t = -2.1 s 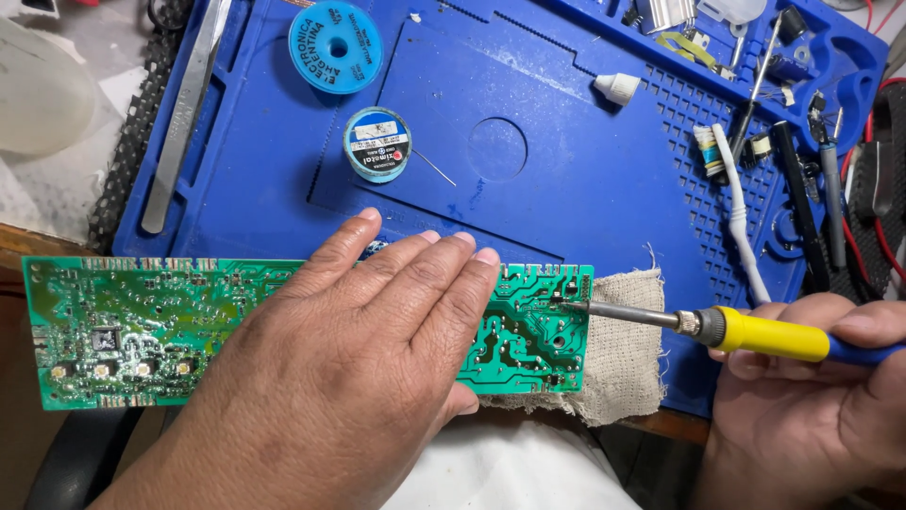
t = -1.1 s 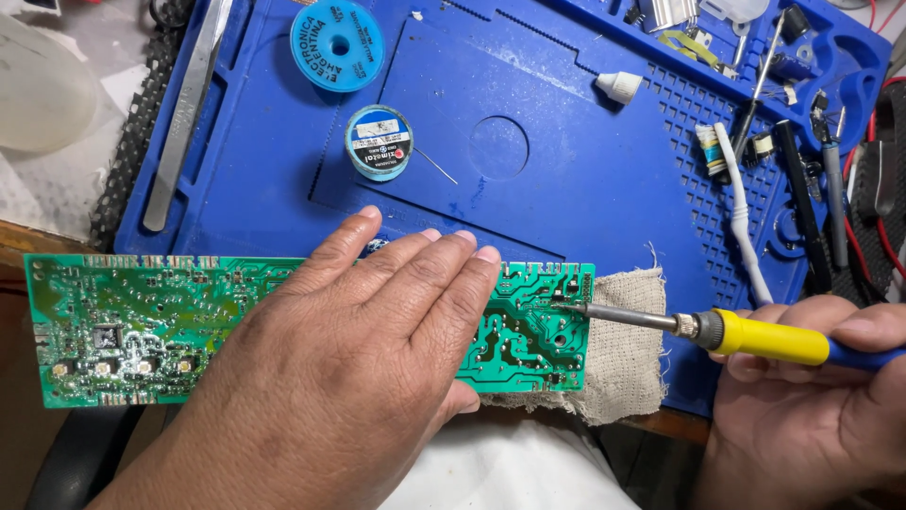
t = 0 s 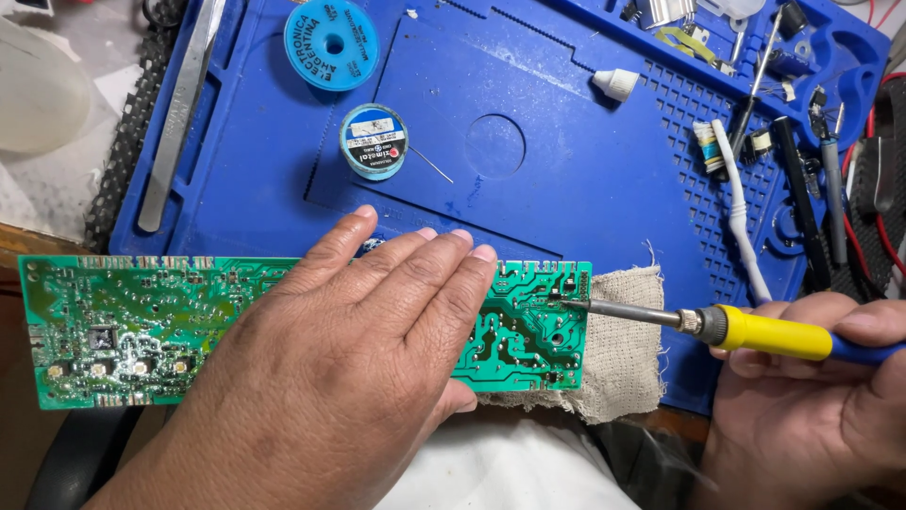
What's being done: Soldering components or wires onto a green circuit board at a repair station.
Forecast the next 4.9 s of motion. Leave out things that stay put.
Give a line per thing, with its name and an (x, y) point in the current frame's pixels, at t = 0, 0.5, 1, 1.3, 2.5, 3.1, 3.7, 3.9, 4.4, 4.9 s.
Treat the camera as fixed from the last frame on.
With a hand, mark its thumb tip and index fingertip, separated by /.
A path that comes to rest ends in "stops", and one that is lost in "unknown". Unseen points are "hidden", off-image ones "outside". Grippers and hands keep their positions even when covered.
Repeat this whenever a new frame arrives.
left hand: (477, 412)/(483, 263) (477, 412)/(483, 263) (477, 413)/(484, 263) (478, 411)/(486, 264) (468, 363)/(492, 273) stops

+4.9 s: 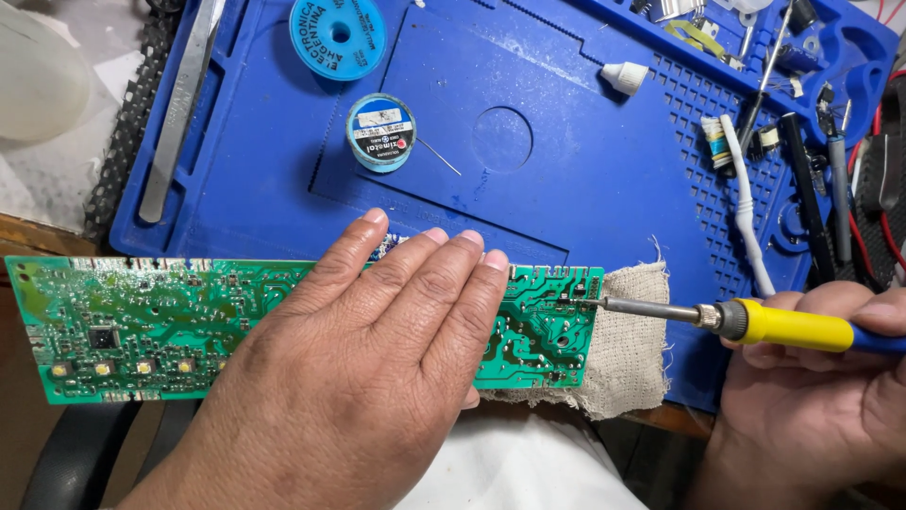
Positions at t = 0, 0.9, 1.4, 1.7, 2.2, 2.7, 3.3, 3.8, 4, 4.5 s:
yellow and blue soldering iron: (769, 324) (760, 329) (757, 328) (752, 326) (735, 341) (725, 394) (710, 413) (712, 354) (735, 344) (750, 345)
long green circuit board: (309, 329) (308, 332) (308, 332) (307, 331) (339, 341) (348, 342) stops
blue spool of copper desoldering braid: (338, 34) (338, 34) (338, 34) (338, 34) (338, 34) (338, 34) (474, 188) hidden hidden hidden
left hand: (467, 361)/(491, 265) (483, 402)/(490, 259) (481, 406)/(489, 261) (480, 407)/(489, 259) (487, 431)/(489, 271) (456, 235)/(453, 231) (496, 214)/(434, 198) (501, 353)/(514, 303) (530, 371)/(551, 369) (543, 369)/(560, 333)
right hand: outside/(869, 321) outside/(865, 327) outside/(864, 327) outside/(861, 325) outside/(841, 342) (887, 440)/(817, 396) (843, 441)/(784, 413) (885, 387)/(798, 357) outside/(835, 347) outside/(859, 342)

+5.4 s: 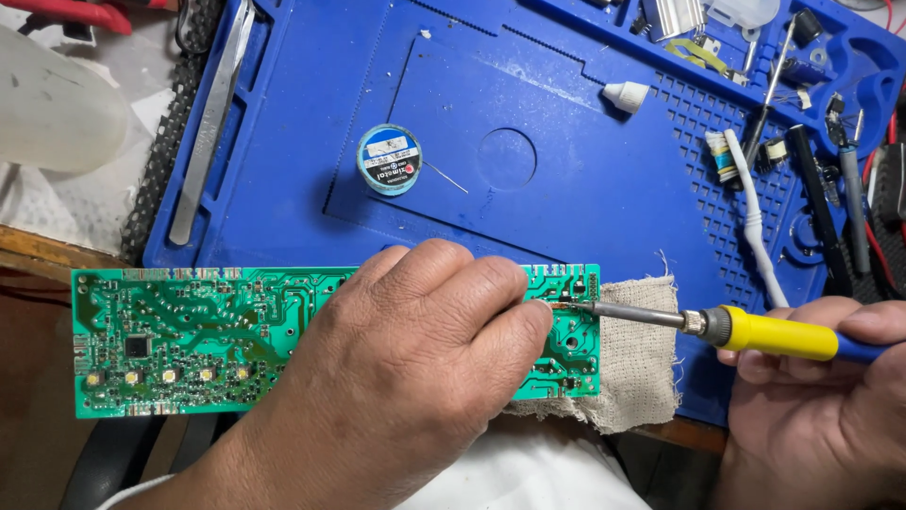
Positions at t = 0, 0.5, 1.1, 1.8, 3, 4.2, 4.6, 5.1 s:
yellow and blue soldering iron: (755, 331) (754, 329) (748, 325) (745, 326) (738, 323) (748, 329) (741, 328) (739, 321)
blue spool of copper desoldering braid: (555, 305) (558, 301) (553, 303) (563, 321) (561, 315) (567, 316) (567, 312) (568, 308)
left hand: (531, 349)/(530, 336) (525, 341)/(544, 294) (526, 334)/(525, 331) (532, 347)/(524, 376) (534, 338)/(530, 373) (537, 336)/(529, 378) (536, 333)/(526, 376) (545, 316)/(534, 350)
right hand: outside/(860, 325) (905, 347)/(859, 324) outside/(859, 317) outside/(860, 321) (895, 333)/(852, 317) outside/(858, 323) outside/(853, 322) (903, 348)/(854, 314)

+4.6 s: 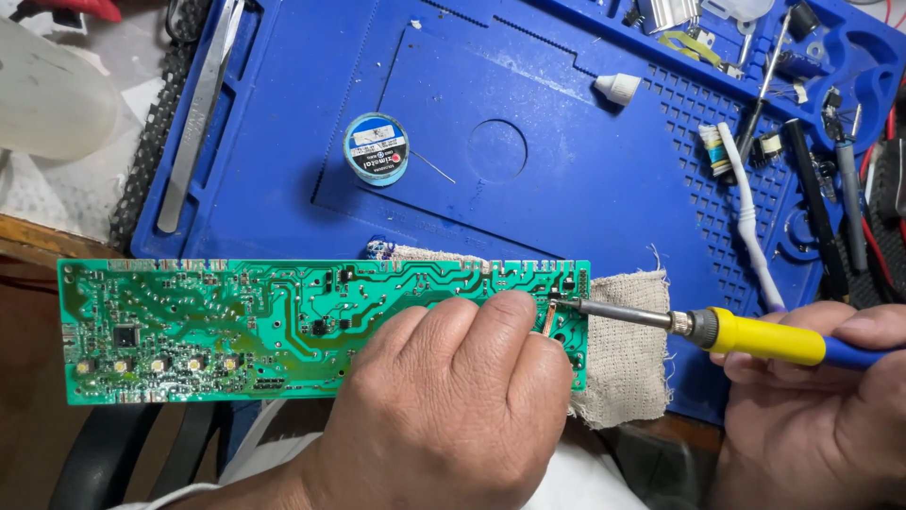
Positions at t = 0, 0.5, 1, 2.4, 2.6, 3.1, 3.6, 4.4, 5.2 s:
yellow and blue soldering iron: (742, 334) (740, 327) (743, 332) (763, 335) (767, 340) (760, 342) stops
blue spool of copper desoldering braid: (549, 320) (552, 316) (554, 322) (549, 298) (550, 301) (553, 306) (554, 306) (546, 308) (543, 306)
left hand: (530, 337)/(519, 381) (539, 320)/(528, 354) (543, 331)/(530, 365) (510, 312)/(505, 320) (508, 314)/(500, 315) (515, 319)/(500, 326) (515, 313)/(496, 331) (509, 299)/(493, 322) (507, 300)/(497, 317)
right hand: outside/(856, 331) outside/(857, 323) (905, 354)/(855, 329) outside/(879, 337) outside/(883, 347) outside/(876, 347) outside/(872, 340) outside/(875, 341) outside/(877, 339)

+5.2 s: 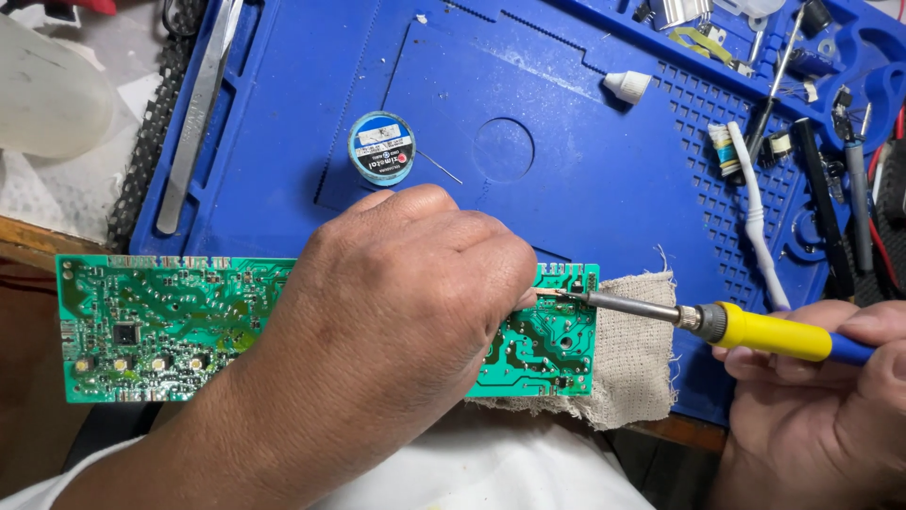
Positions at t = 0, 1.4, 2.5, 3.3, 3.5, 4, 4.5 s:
yellow and blue soldering iron: (749, 329) (754, 333) (768, 338) (755, 354) (752, 352) (750, 354) (776, 351)
left hand: (512, 286)/(502, 302) (524, 278)/(501, 299) (527, 286)/(501, 302) (527, 288)/(503, 305) (533, 289)/(496, 303) stops
right hand: outside/(863, 324) outside/(870, 335) outside/(871, 344) outside/(870, 377) (905, 405)/(859, 369) (905, 408)/(844, 373) outside/(854, 373)

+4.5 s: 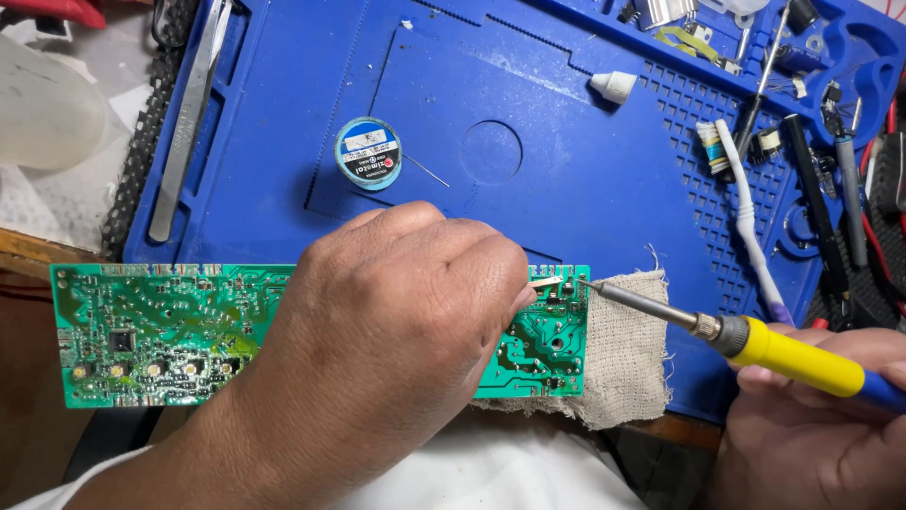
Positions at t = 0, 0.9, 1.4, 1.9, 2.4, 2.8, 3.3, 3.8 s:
yellow and blue soldering iron: (772, 351) (765, 341) (760, 333) stops
blue spool of copper desoldering braid: (542, 282) (556, 296) (552, 296) (550, 297) (549, 297) (549, 294) (543, 291) (540, 292)
left hand: (527, 290)/(487, 313) (516, 299)/(499, 317) (529, 302)/(505, 315) (506, 302)/(496, 319) (527, 303)/(503, 316) (527, 299)/(499, 315) (536, 312)/(505, 313) (516, 293)/(493, 302)
right hand: outside/(850, 372) outside/(882, 345) outside/(878, 333) outside/(867, 328) outside/(870, 329) stops

